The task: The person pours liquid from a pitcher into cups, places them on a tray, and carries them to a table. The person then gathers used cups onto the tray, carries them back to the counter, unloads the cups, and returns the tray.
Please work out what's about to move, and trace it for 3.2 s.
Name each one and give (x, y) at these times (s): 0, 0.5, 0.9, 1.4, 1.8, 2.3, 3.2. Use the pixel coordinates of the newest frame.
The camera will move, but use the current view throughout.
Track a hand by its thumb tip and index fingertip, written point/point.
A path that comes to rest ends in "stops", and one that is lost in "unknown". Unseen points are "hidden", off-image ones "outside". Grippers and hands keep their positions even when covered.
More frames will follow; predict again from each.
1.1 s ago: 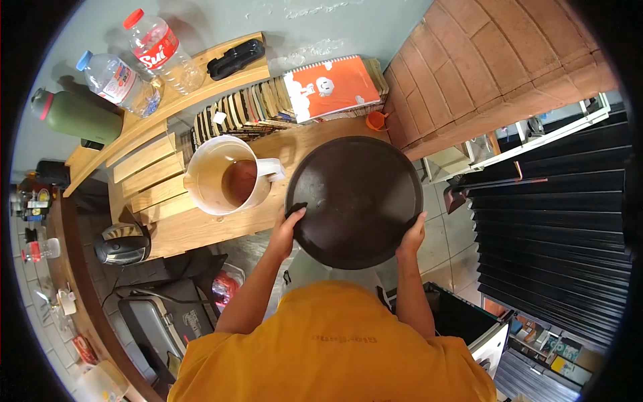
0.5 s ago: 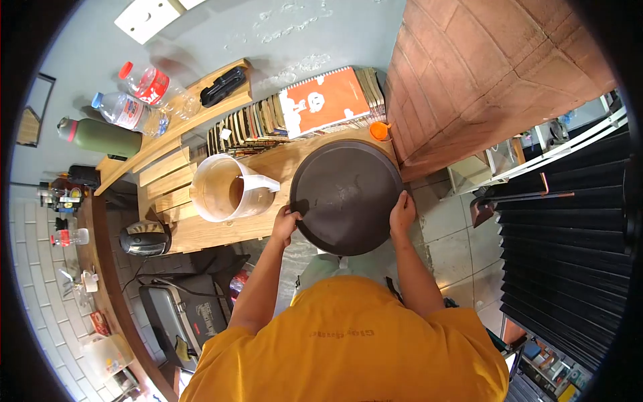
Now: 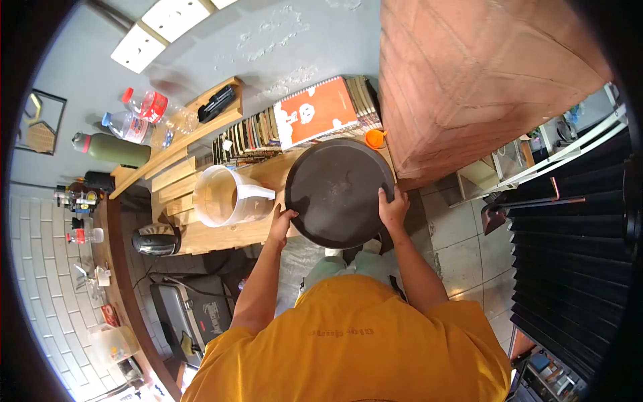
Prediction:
left hand: (295, 213)/(281, 202) (300, 205)/(303, 203) (304, 221)/(297, 206) (373, 283)/(377, 280) outside/(378, 401) outside outside
right hand: (381, 190)/(397, 185) (395, 210)/(407, 198) (389, 264)/(398, 257) (387, 376)/(392, 375) outside outside outside

